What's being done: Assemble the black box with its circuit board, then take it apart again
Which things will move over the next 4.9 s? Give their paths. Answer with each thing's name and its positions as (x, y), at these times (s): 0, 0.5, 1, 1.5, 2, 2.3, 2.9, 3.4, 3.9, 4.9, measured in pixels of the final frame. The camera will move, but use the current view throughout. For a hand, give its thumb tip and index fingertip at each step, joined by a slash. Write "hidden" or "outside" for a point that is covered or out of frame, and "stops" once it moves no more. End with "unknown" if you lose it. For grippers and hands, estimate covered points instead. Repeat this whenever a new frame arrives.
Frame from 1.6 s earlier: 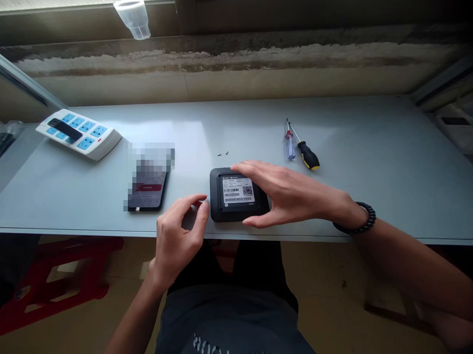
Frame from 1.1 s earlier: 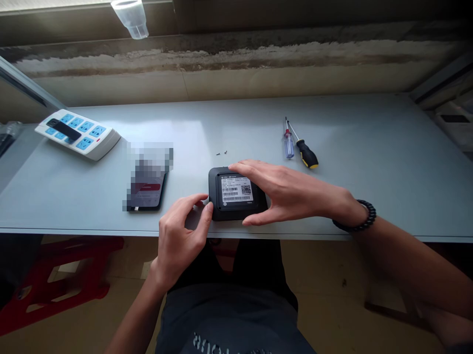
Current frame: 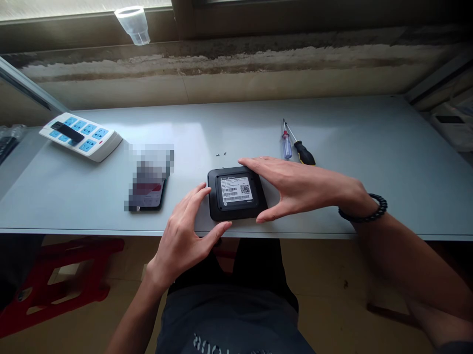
left hand: (225, 219)/(212, 188) (223, 217)/(212, 189) (223, 217)/(213, 190) (222, 217)/(213, 191) (223, 218)/(213, 191) (222, 218)/(212, 191) (223, 219)/(210, 189) (223, 220)/(206, 184) (222, 220)/(201, 185) (221, 220)/(201, 187)
right hand: (255, 224)/(236, 164) (260, 225)/(239, 160) (266, 222)/(240, 160) (263, 226)/(238, 160) (255, 214)/(233, 167) (256, 211)/(235, 165) (260, 210)/(241, 161) (258, 212)/(241, 158) (257, 217)/(243, 150) (258, 218)/(240, 157)

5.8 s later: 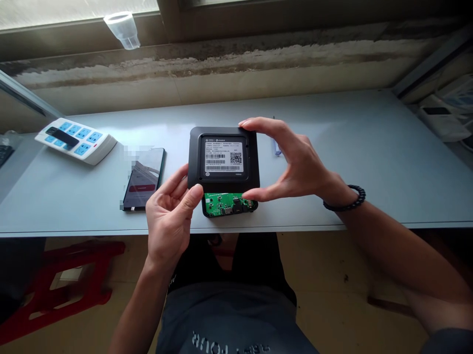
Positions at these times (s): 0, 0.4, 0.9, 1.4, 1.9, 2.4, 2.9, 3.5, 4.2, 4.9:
black box cover with white label: (223, 159) (220, 159) (220, 168) (239, 207) (230, 168) (229, 164) (231, 170) (234, 171) (231, 179) (228, 189)
left hand: (205, 185)/(191, 160) (211, 185)/(190, 157) (210, 188)/(191, 165) (218, 186)/(215, 167) (227, 171)/(205, 151) (242, 199)/(193, 148) (236, 202)/(197, 144) (239, 203)/(204, 141) (229, 208)/(212, 151) (223, 215)/(219, 158)
right hand: (240, 198)/(237, 129) (236, 199)/(234, 131) (249, 192)/(242, 125) (248, 190)/(241, 187) (247, 154)/(249, 166) (249, 165)/(243, 164) (245, 169)/(243, 173) (243, 173)/(242, 175) (244, 146)/(248, 182) (239, 201)/(227, 156)

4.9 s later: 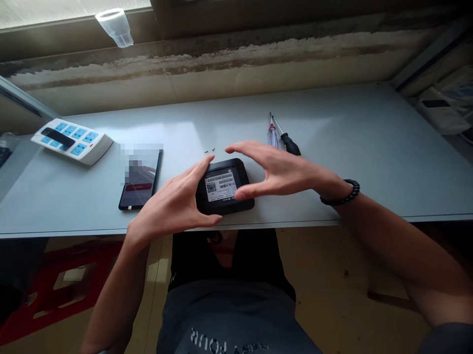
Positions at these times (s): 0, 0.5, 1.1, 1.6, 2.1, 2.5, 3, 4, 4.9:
left hand: (219, 213)/(214, 156) (220, 209)/(215, 153) (223, 211)/(219, 155) (226, 211)/(223, 156) (225, 213)/(223, 158) (224, 214)/(220, 157) (227, 216)/(217, 160) (206, 215)/(213, 203) (204, 213)/(211, 204)
right hand: (233, 198)/(222, 153) (238, 215)/(216, 163) (240, 216)/(216, 164) (243, 212)/(216, 161) (243, 214)/(215, 162) (245, 214)/(215, 162) (246, 213)/(216, 164) (246, 212)/(221, 160) (245, 204)/(221, 158)

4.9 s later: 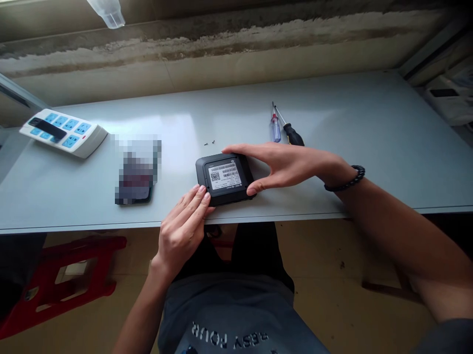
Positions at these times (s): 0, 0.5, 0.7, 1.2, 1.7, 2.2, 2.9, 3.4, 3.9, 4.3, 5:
left hand: (204, 207)/(212, 197) (205, 207)/(216, 195) (206, 207)/(218, 194) (217, 208)/(210, 182) (219, 204)/(212, 180) (217, 204)/(212, 178) (217, 182)/(207, 158) (215, 181)/(207, 157) (232, 202)/(205, 158) (233, 209)/(218, 151) (231, 203)/(221, 151)
right hand: (246, 197)/(221, 150) (247, 198)/(220, 150) (247, 199)/(221, 150) (250, 205)/(220, 153) (249, 203)/(221, 153) (246, 204)/(220, 155) (237, 193)/(222, 151) (241, 199)/(218, 155) (245, 205)/(219, 155) stops

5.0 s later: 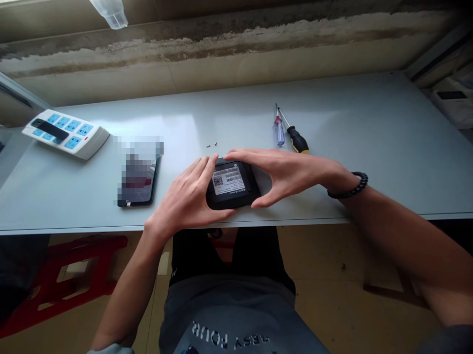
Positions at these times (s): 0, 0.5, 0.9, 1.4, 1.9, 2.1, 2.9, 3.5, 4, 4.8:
left hand: (233, 206)/(224, 154) (232, 213)/(224, 159) (234, 213)/(223, 158) (234, 202)/(222, 159) (233, 202)/(223, 160) (233, 202)/(222, 161) (233, 201)/(223, 161) (214, 176)/(208, 151) (205, 160)/(206, 167) (215, 194)/(207, 162)
right hand: (251, 207)/(219, 160) (245, 149)/(257, 164) (231, 159)/(238, 165) (228, 159)/(241, 165) (236, 158)/(244, 166) (237, 158)/(243, 165) (238, 157)/(245, 165) (241, 155)/(239, 161) (231, 165)/(239, 164) (230, 167)/(240, 164)

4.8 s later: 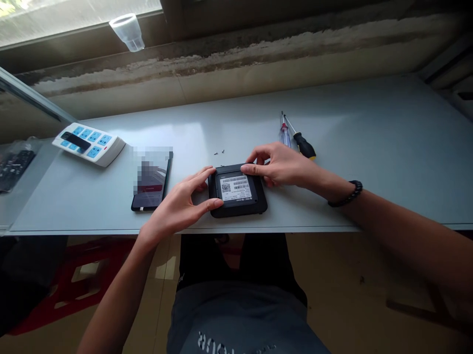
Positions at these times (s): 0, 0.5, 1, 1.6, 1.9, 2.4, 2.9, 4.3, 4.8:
black and yellow screwdriver: (301, 142) (301, 142) (301, 142) (301, 142) (301, 142) (301, 142) (301, 142) (301, 140) (330, 73)
small dark screw: (216, 153) (216, 153) (216, 153) (216, 153) (216, 153) (216, 153) (216, 153) hidden (231, 148)
left hand: (222, 200)/(215, 169) (220, 202)/(221, 177) (219, 202)/(222, 182) (221, 208)/(222, 182) (222, 209)/(223, 184) (217, 207)/(225, 183) (206, 167)/(211, 162) (211, 138)/(219, 140) (232, 149)/(230, 149)
right hand: (237, 174)/(247, 170) (238, 170)/(247, 170) (246, 187)/(245, 170) (256, 212)/(256, 181) (256, 213)/(254, 182) (252, 186)/(248, 168) (269, 140)/(264, 141) (295, 152)/(321, 153) (340, 83)/(334, 86)

